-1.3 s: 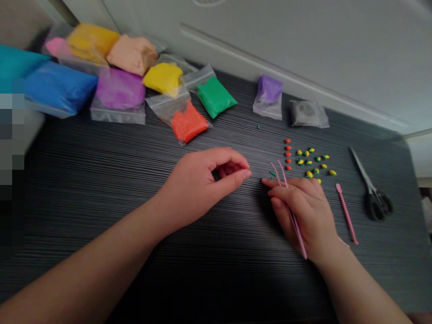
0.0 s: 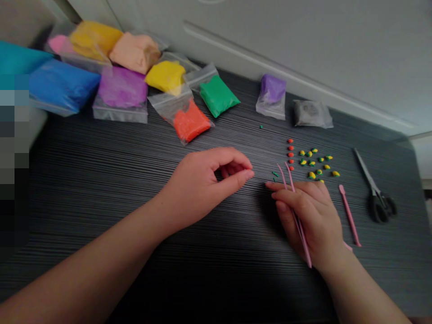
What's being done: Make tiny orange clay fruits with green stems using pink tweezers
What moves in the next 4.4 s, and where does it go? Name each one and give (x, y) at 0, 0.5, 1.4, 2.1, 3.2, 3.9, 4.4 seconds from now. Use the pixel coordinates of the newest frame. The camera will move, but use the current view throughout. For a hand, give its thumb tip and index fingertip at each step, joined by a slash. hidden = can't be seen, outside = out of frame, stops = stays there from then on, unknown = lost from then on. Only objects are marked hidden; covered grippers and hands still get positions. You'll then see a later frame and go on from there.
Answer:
pink tweezers: (297, 215) (291, 214) (293, 217) (336, 215) (382, 194) (336, 176) (328, 197)
right hand: (276, 205)/(271, 199) (273, 204)/(269, 198) (273, 204)/(268, 198) (309, 197)/(298, 184) (354, 182)/(340, 178) (298, 187)/(292, 179) (287, 198)/(282, 192)

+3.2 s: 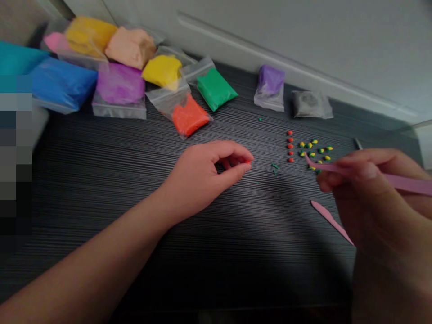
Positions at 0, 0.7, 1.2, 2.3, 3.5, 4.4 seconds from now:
pink tweezers: (378, 179) (333, 165) (327, 185) (320, 199) (323, 172) (352, 191)
tiny orange clay fruit: hidden (249, 163) (248, 161) (248, 163) (256, 172) (265, 188)
left hand: (247, 168)/(251, 164) (247, 166)/(252, 163) (246, 167)/(252, 162) (246, 167)/(251, 163) (258, 179)/(256, 172) (264, 192)/(264, 185)
right hand: (352, 169)/(337, 166) (297, 177)/(290, 169) (286, 189)/(281, 183) (281, 199)/(275, 193) (315, 169)/(307, 174) (327, 189)/(331, 181)

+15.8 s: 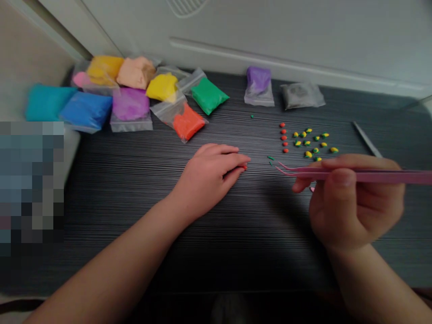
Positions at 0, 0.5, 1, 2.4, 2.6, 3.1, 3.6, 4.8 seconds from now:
pink tweezers: hidden (364, 175) (364, 175) (431, 185) (415, 173) (383, 158) hidden hidden
tiny orange clay fruit: (245, 168) (244, 169) (245, 168) (244, 162) (240, 156) hidden hidden hidden
left hand: (243, 169)/(251, 163) (242, 169)/(250, 166) (243, 169)/(253, 168) (241, 165)/(246, 162) (241, 160)/(243, 156) (244, 154)/(243, 148) unknown

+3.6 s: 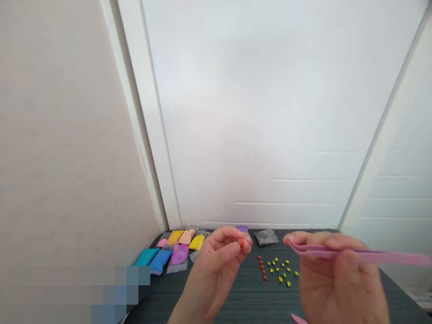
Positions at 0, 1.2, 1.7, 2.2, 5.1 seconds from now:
pink tweezers: (358, 257) (280, 257) (278, 258) (273, 248) hidden
left hand: (242, 243)/(243, 236) (240, 245)/(242, 238) (241, 248)/(243, 239) (239, 245)/(241, 236) (240, 251)/(249, 247)
right hand: (343, 253)/(331, 246) (284, 282)/(282, 275) (278, 281)/(277, 285) (274, 266)/(265, 243) unknown

